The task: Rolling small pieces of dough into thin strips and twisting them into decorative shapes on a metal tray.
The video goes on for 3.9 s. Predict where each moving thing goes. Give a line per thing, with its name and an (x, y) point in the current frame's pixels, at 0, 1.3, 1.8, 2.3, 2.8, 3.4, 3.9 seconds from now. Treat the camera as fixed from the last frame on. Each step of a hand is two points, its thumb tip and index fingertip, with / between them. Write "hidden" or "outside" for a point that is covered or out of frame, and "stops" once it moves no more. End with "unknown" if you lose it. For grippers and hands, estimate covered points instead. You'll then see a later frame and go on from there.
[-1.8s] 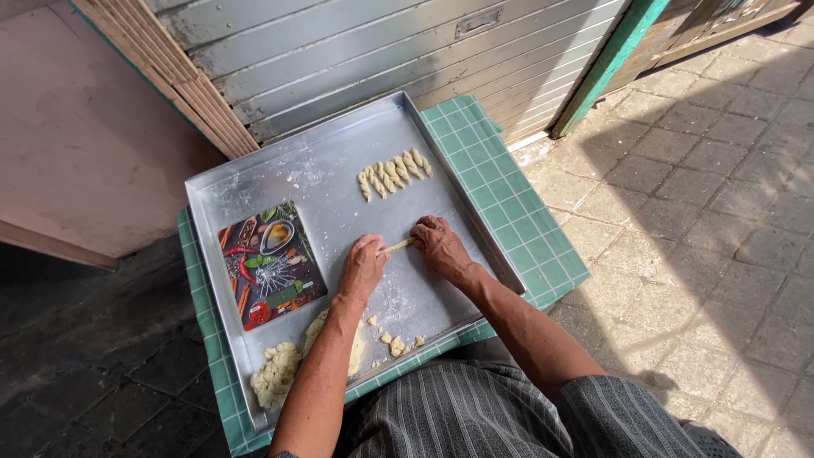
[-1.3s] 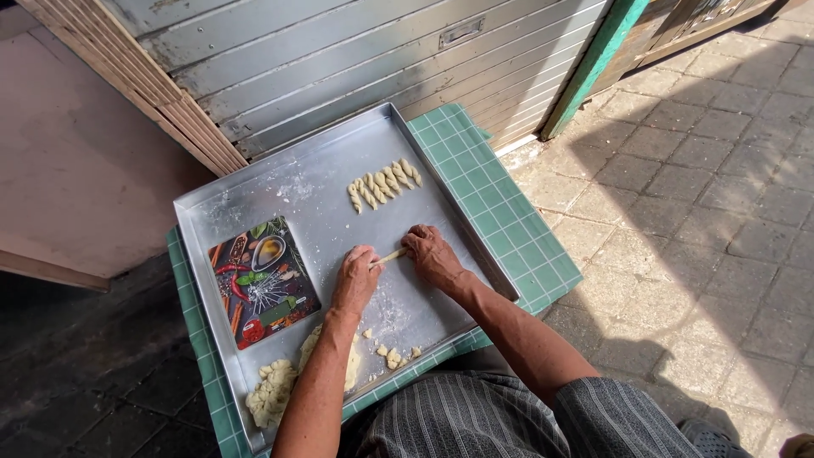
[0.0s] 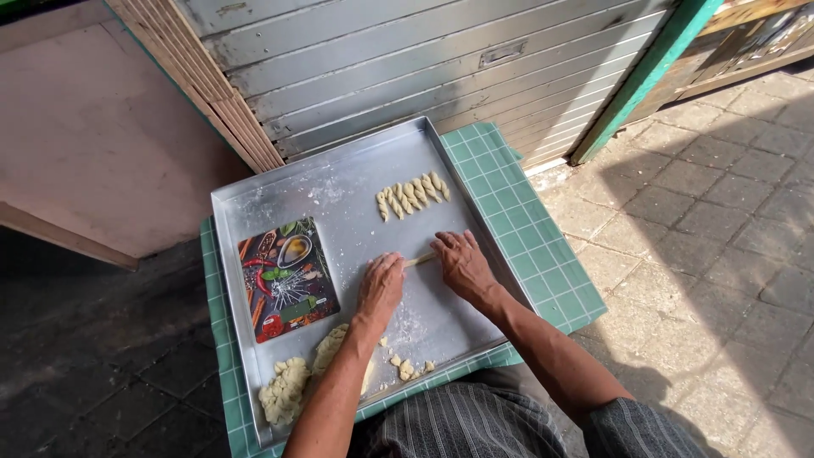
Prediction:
small strip of pale dough: (418, 260) (417, 296) (419, 284) (420, 272) (410, 272) (399, 272) (421, 271)
left hand: (401, 276)/(403, 264) (416, 294)/(409, 267) (408, 277)/(403, 248) (403, 279)/(399, 284) (407, 272)/(403, 247) (396, 287)/(392, 271) (409, 290)/(402, 282)
right hand: (438, 254)/(433, 246) (417, 297)/(415, 262) (411, 278)/(407, 245) (439, 266)/(442, 264) (415, 271)/(413, 245) (397, 291)/(399, 254) (439, 265)/(435, 246)

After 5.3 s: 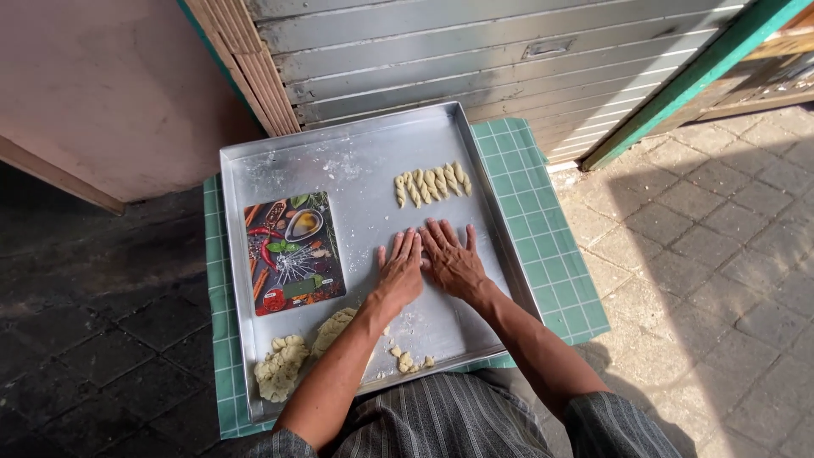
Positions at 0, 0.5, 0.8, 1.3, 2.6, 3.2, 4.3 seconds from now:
left hand: (418, 264)/(416, 236) (414, 312)/(422, 278) (419, 263)/(415, 233) (412, 274)/(409, 277) (404, 285)/(410, 251) (412, 304)/(419, 272) (414, 288)/(408, 255)
right hand: (421, 263)/(423, 230) (427, 310)/(432, 274) (417, 263)/(420, 228) (438, 272)/(439, 271) (417, 280)/(423, 244) (425, 298)/(426, 263) (457, 228)/(449, 215)

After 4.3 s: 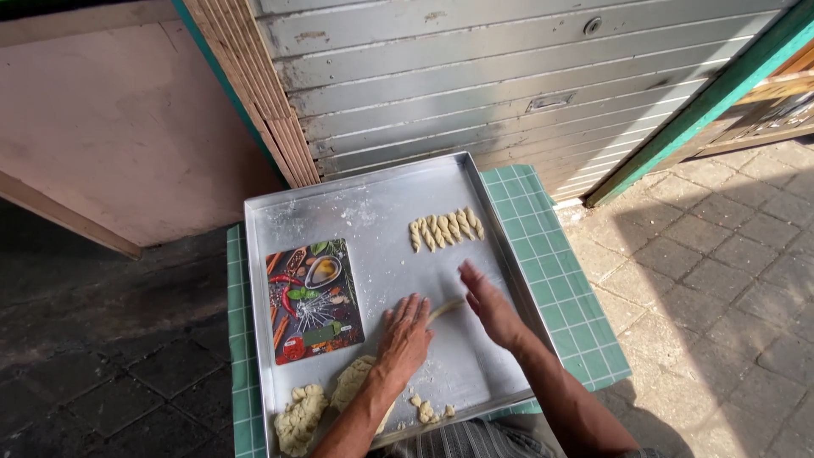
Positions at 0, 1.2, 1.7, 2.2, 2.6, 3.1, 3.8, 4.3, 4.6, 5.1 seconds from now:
small strip of pale dough: (440, 310) (439, 306) (438, 298) (439, 292) (435, 292) (431, 289) (432, 289) (433, 291) (426, 294) (426, 299)
left hand: (431, 332)/(425, 299) (429, 310)/(430, 309) (434, 307)/(430, 300) (428, 302)/(433, 297) (432, 302)/(428, 294) (416, 294)/(416, 285) (423, 290)/(417, 286) (423, 297)/(422, 293) (413, 290)/(415, 289) (412, 290)/(413, 290)
right hand: (475, 274)/(465, 259) (451, 308)/(439, 298) (441, 293)/(437, 290) (442, 285)/(438, 277) (436, 282)/(435, 278) (428, 292)/(430, 281) (430, 290)/(433, 281) (427, 296)/(430, 285) (426, 306)/(431, 293) (427, 305)/(427, 300)

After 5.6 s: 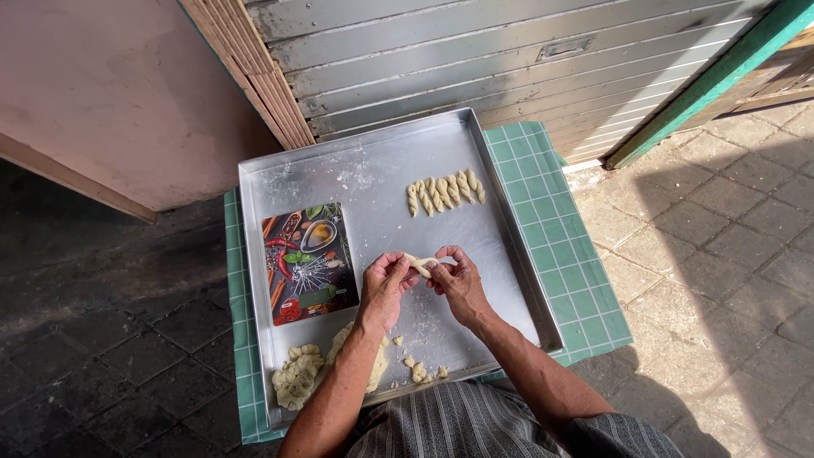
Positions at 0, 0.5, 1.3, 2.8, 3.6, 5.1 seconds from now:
small strip of pale dough: (421, 265) (415, 266) (419, 269) (424, 270) (423, 264) (408, 202)
left hand: (406, 256)/(407, 257) (398, 256)/(400, 256) (403, 258)/(403, 259) (415, 276)/(414, 273) (414, 279)/(415, 279) (411, 220)/(409, 217)
right hand: (431, 263)/(435, 258) (419, 278)/(422, 269) (430, 266)/(427, 269) (435, 259)/(435, 262) (430, 248)/(427, 247) (401, 186)/(400, 188)

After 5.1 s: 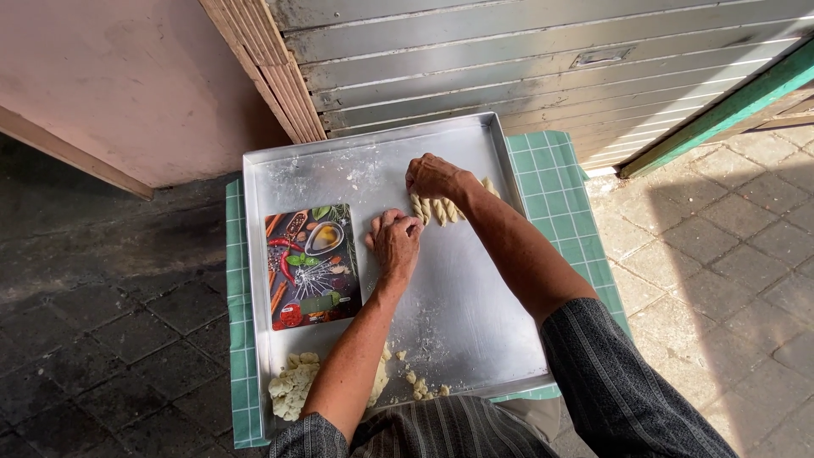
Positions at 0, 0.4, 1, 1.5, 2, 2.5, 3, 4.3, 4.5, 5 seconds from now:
left hand: (420, 229)/(418, 227) (422, 230)/(416, 224) (418, 229)/(418, 226) (419, 226)/(410, 197) (420, 225)/(408, 199) (419, 229)/(404, 193) (422, 234)/(404, 194) (421, 229)/(408, 201) (421, 231)/(405, 199) (421, 234)/(400, 201)
right hand: (411, 192)/(410, 194) (411, 196)/(409, 190) (410, 197)/(406, 184) (407, 184)/(404, 170) (449, 254)/(445, 244) (451, 273)/(449, 261) (448, 268)/(446, 257) (446, 269)/(446, 257) (445, 270)/(445, 258) (440, 260)/(438, 243)

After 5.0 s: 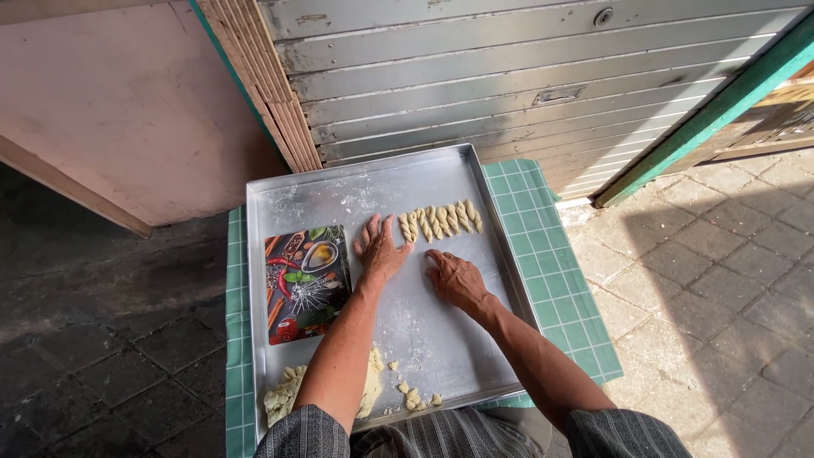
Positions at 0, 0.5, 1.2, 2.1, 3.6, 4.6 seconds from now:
left hand: (411, 246)/(392, 217) (410, 243)/(391, 214) (412, 250)/(393, 217) (408, 246)/(398, 218) (410, 248)/(389, 213) (392, 243)/(395, 218)
right hand: (429, 268)/(427, 254) (428, 274)/(427, 263) (430, 274)/(428, 264) (418, 240)/(420, 241) (420, 263)/(421, 250) (427, 272)/(419, 249)

